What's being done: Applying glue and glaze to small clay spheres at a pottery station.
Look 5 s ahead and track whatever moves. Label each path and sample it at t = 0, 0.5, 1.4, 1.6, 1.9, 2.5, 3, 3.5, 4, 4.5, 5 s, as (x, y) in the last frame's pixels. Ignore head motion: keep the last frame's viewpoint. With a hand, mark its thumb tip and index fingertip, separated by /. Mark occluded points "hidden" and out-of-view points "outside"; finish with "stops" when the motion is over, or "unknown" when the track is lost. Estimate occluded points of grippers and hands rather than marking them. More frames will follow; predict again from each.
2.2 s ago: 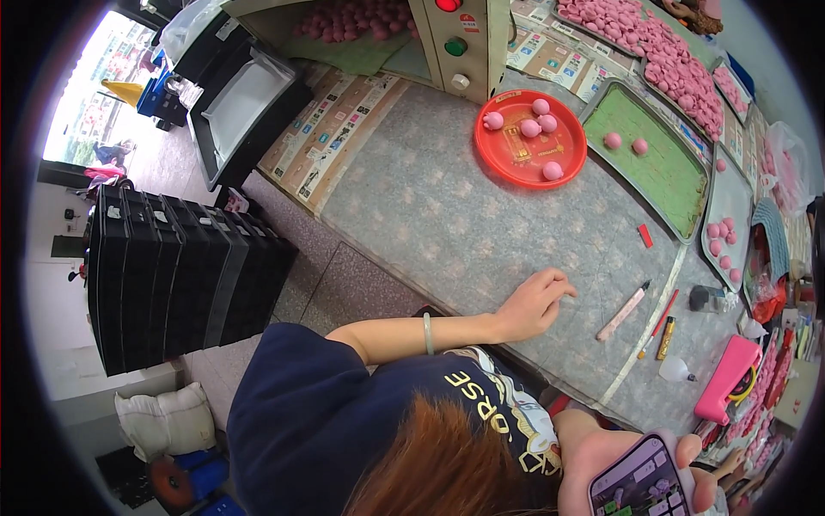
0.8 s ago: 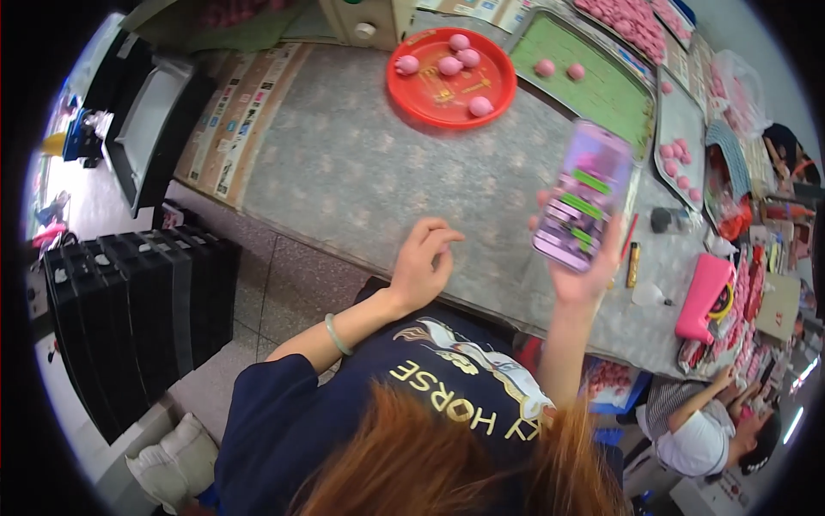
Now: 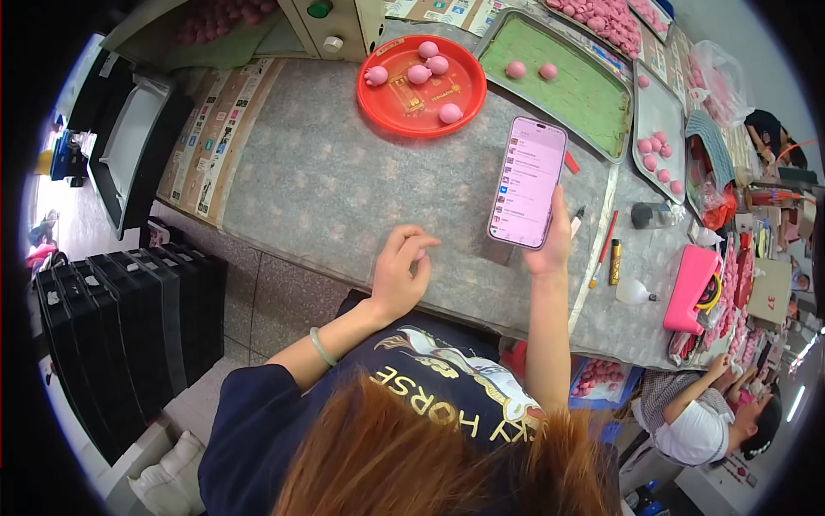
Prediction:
smartphone: (527, 182) (518, 167) stops
round pink figurine: (419, 254) (423, 243) (486, 265) (490, 270) (486, 266) (471, 253) (471, 246) (482, 259) (479, 255) (479, 251) (479, 247)
pale pink craft knife: (576, 222) (576, 222) (576, 222) (576, 222) (576, 222) (576, 222) (576, 235) (519, 279) (514, 281) (510, 273) (518, 267)
left hand: (422, 255)/(435, 243) (442, 256)/(436, 221) (499, 292)/(489, 248) (500, 294)/(496, 252) (478, 252)/(495, 248) (485, 272)/(485, 233) (485, 251)/(493, 232) (505, 281)/(505, 244) (500, 277)/(498, 238) (501, 270)/(498, 237) (498, 268)/(498, 229)
right hand: (559, 190)/(534, 171) (550, 160)/(532, 159) (508, 258)/(495, 251) (514, 260)/(504, 256) (512, 261)/(499, 254) (520, 254)/(519, 240) (573, 230)/(578, 218) (516, 287)/(517, 259) (506, 285)/(508, 263) (505, 281)/(507, 260) (511, 280)/(514, 258)

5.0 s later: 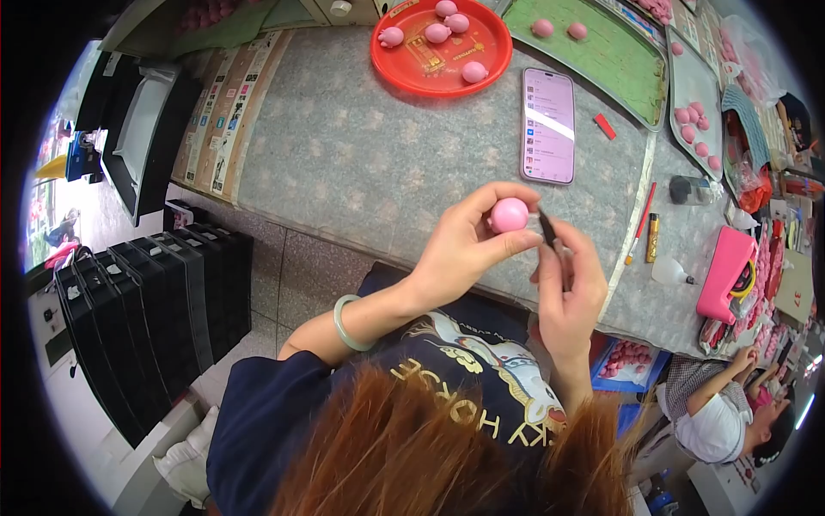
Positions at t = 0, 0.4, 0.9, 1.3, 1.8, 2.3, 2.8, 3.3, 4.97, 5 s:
round pink figurine: (509, 215) (509, 218) (502, 214) (484, 217) (499, 208) (505, 213) (479, 202) (473, 201) (484, 222) (484, 222)
pale pink craft knife: (552, 239) (547, 245) (538, 242) (610, 225) stops
red-handled paintbrush: (642, 222) (642, 222) (642, 222) (642, 222) (656, 225) (571, 225) (614, 226) (577, 204) (586, 184) (582, 183)
left hand: (530, 239)/(530, 196) (535, 242)/(537, 194) (527, 235)/(525, 195) (489, 198)/(496, 203) (507, 226)/(507, 195) (512, 230)/(511, 200) (491, 200)/(503, 199) (489, 209)/(490, 188) (491, 223)/(498, 216) (491, 222)/(498, 217)
right hand: (544, 253)/(547, 228) (548, 257)/(546, 224) (546, 251)/(544, 217) (613, 216)/(626, 195) (636, 216)/(636, 208) (549, 209)/(548, 209) (611, 201)/(603, 191) (563, 188)/(566, 172) (577, 166)/(571, 159) (574, 165)/(569, 158)

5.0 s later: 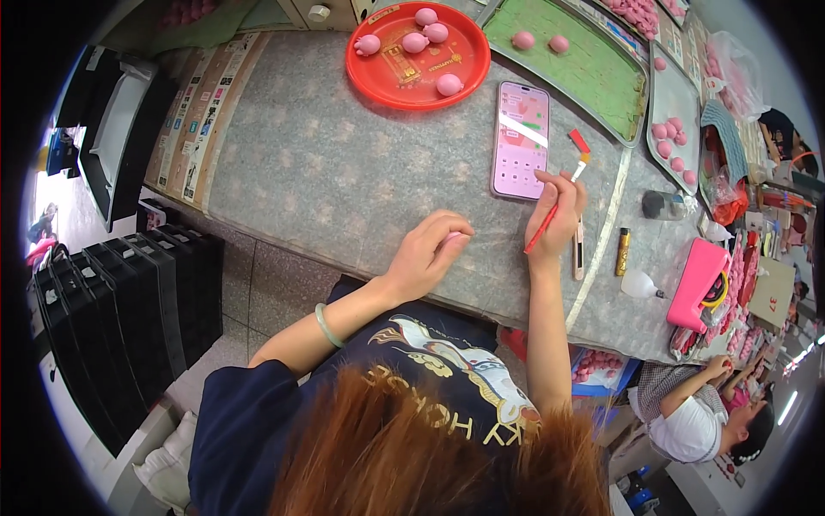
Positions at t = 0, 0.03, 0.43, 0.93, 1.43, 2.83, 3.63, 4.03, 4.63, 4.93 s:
round pink figurine: (452, 237) (453, 237) (451, 238) (430, 235) (413, 212) (460, 226) (480, 241) (472, 240) stops
pale pink craft knife: (579, 239) (579, 239) (579, 239) (579, 239) (579, 239) (568, 228) (513, 263) (499, 264) (499, 257) (506, 256)
red-handled paintbrush: (557, 204) (553, 202) (557, 219) (528, 209) (534, 195) (572, 243) (535, 296) (521, 296) (518, 288) (526, 290)
left hand: (460, 238)/(467, 232) (460, 238)/(467, 232) (461, 240)/(466, 232) (434, 227)/(441, 226) (419, 218)/(428, 196) (469, 245)/(472, 207) (483, 261)/(494, 218) (485, 261)/(487, 224) stops
right hand: (549, 182)/(544, 174) (546, 181)/(541, 174) (547, 197)/(542, 191) (521, 199)/(524, 195) (525, 178)/(536, 183) (555, 235)/(564, 216) (515, 273)/(518, 247) (499, 274)/(503, 251) (499, 267)/(504, 245) (503, 269)/(509, 246)

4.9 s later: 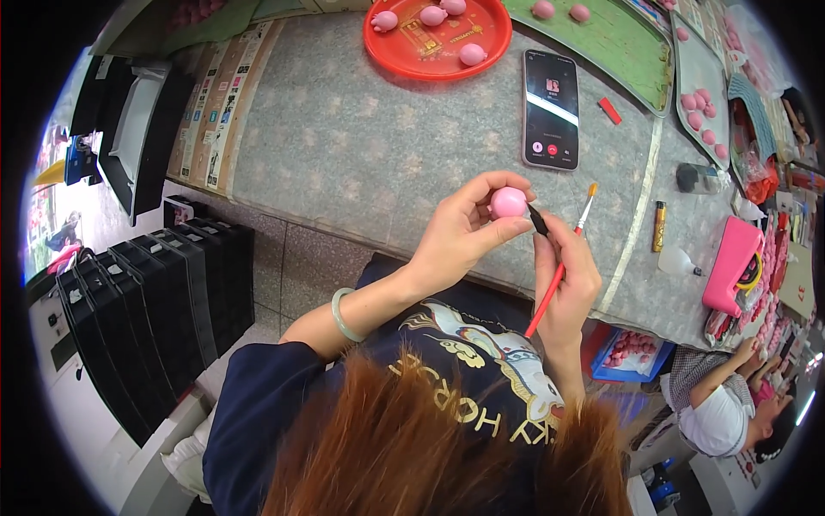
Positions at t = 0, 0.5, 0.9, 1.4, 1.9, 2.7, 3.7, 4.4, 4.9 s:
pale pink craft knife: (541, 226) (534, 226) (535, 225) (535, 227) (608, 182) (603, 185) (535, 223) (525, 218) (529, 219)
red-handled paintbrush: (563, 263) (557, 260) (557, 260) (560, 262) (614, 201) (610, 202) (554, 245) (544, 248) (546, 247)
right hand: (539, 240)/(544, 216) (533, 237)/(538, 216) (534, 236)/(539, 215) (538, 238)/(542, 215) (605, 188)/(611, 171) (599, 191)/(609, 181) (541, 236)/(536, 208) (534, 243)/(530, 210) (533, 239)/(532, 211)

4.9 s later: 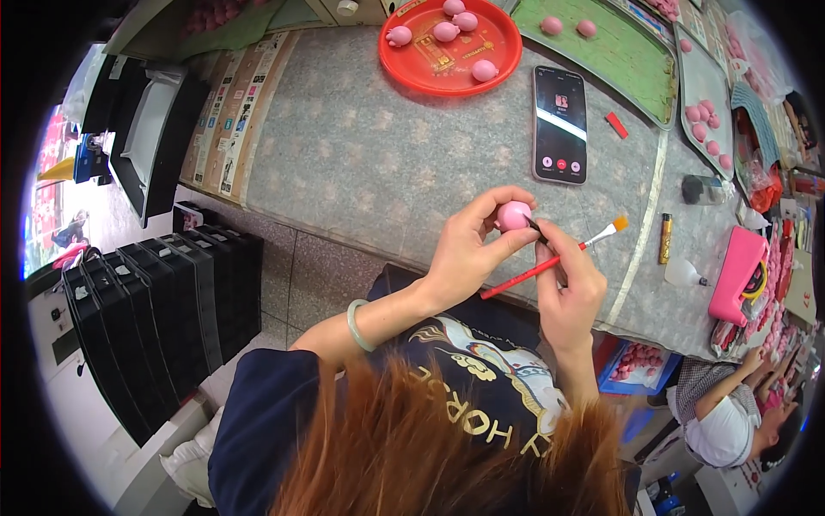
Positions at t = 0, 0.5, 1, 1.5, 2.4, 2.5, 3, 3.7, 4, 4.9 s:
round pink figurine: (513, 217) (516, 218) (498, 208) (509, 209) (513, 213) (512, 212) (508, 210) (503, 215) (502, 216) (509, 228)
pale pink craft knife: (539, 232) (539, 232) (624, 194) (629, 210) (629, 210) (629, 210) (629, 210) (629, 210) (629, 210) (586, 230)
red-handled paintbrush: (556, 259) (559, 261) (625, 206) (600, 240) (594, 245) (572, 249) (590, 254) (588, 254) (588, 255) (593, 261)
left hand: (532, 235)/(529, 197) (533, 236)/(529, 200) (515, 213)/(521, 202) (521, 225)/(519, 197) (521, 226)/(517, 198) (519, 229)/(517, 200) (515, 229)/(515, 195) (515, 235)/(514, 197) (515, 238)/(514, 200) (516, 248)/(521, 202)
right hand: (543, 251)/(542, 224) (544, 253)/(542, 225) (618, 197)/(626, 187) (591, 224)/(577, 220) (555, 226)/(551, 227) (554, 225)/(548, 226) (582, 234)/(571, 222) (577, 232)/(571, 220) (576, 230)/(572, 220) (582, 243)/(586, 220)

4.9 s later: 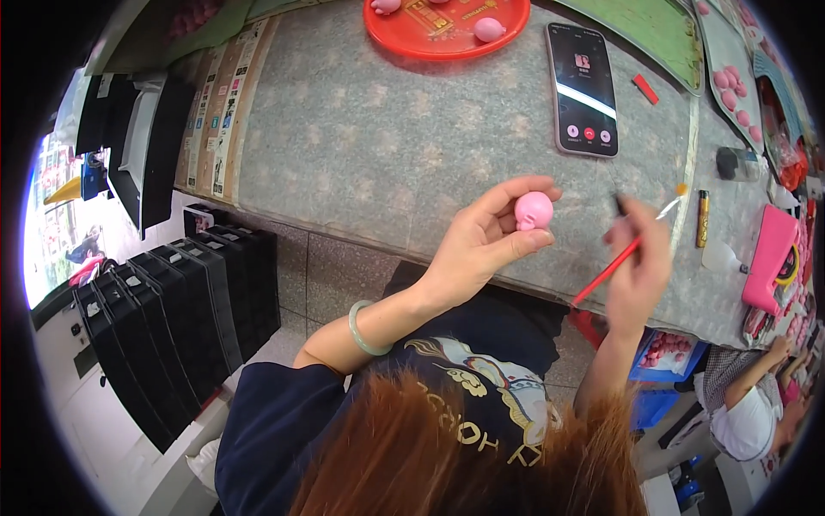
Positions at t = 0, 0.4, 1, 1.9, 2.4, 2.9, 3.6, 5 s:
round pink figurine: (534, 212) (537, 225) (535, 230) stops
pale pink craft knife: (623, 212) (563, 248) (559, 245) (552, 242) stops
red-handled paintbrush: (630, 248) (585, 287) (581, 287) stops
left hand: (543, 236)/(545, 180) (551, 257)/(553, 197) (548, 258)/(550, 200) (545, 250)/(542, 204) stops
right hand: (618, 226)/(622, 199) (568, 264)/(569, 232) unknown

